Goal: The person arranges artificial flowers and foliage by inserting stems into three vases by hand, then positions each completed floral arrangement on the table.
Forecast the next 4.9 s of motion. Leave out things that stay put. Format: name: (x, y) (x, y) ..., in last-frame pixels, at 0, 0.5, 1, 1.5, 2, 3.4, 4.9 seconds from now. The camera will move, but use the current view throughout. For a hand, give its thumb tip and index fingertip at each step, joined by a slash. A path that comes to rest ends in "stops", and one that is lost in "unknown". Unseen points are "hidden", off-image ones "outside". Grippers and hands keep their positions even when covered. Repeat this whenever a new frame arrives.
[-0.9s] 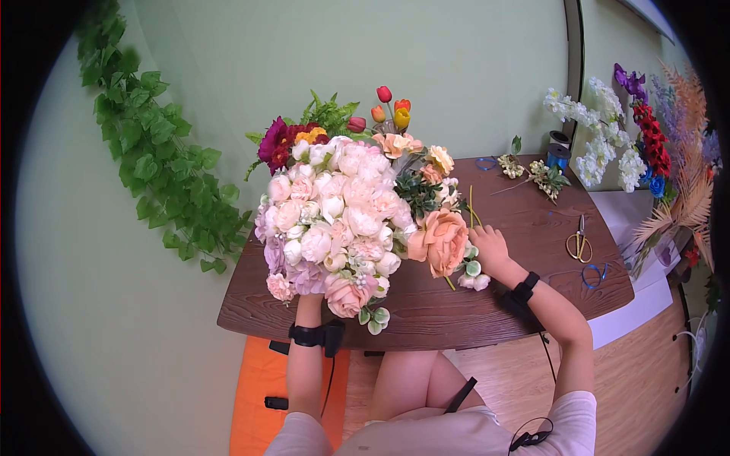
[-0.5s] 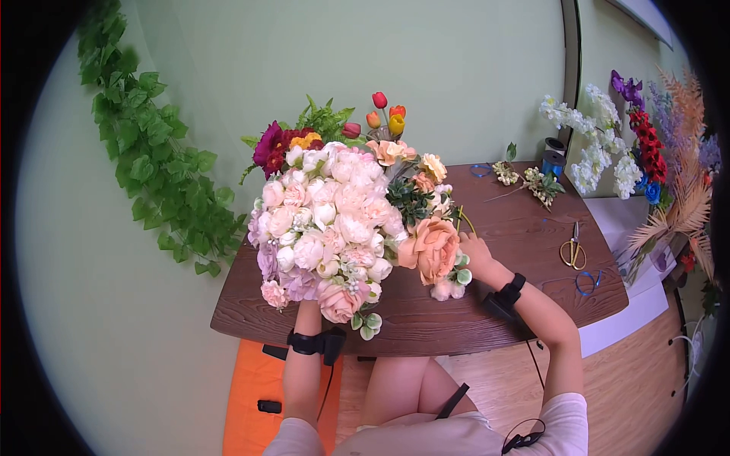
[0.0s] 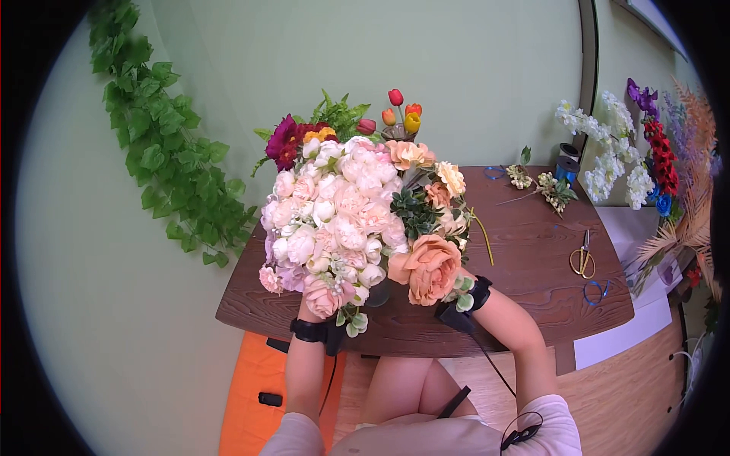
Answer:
large pink, white and peach flower bouquet: (351, 226) (350, 226) (343, 227) (347, 224) (350, 227) (359, 224) (374, 227)
pale pink blossom sprig with long green stem: (466, 247) (461, 250) (461, 250) (461, 250) (461, 250) (502, 219) (504, 182)
left hand: (349, 289)/(347, 272) (351, 276)/(348, 259) (348, 278)/(345, 259) (347, 277)/(342, 259) (345, 277)/(341, 259) (359, 275)/(353, 258) (383, 275)/(375, 262)
right hand: (422, 265)/(414, 248) (398, 259)/(388, 249) (393, 289)/(392, 266) (401, 274)/(396, 257) (438, 255)/(435, 245) (519, 215)/(517, 209) (559, 191)/(544, 155)

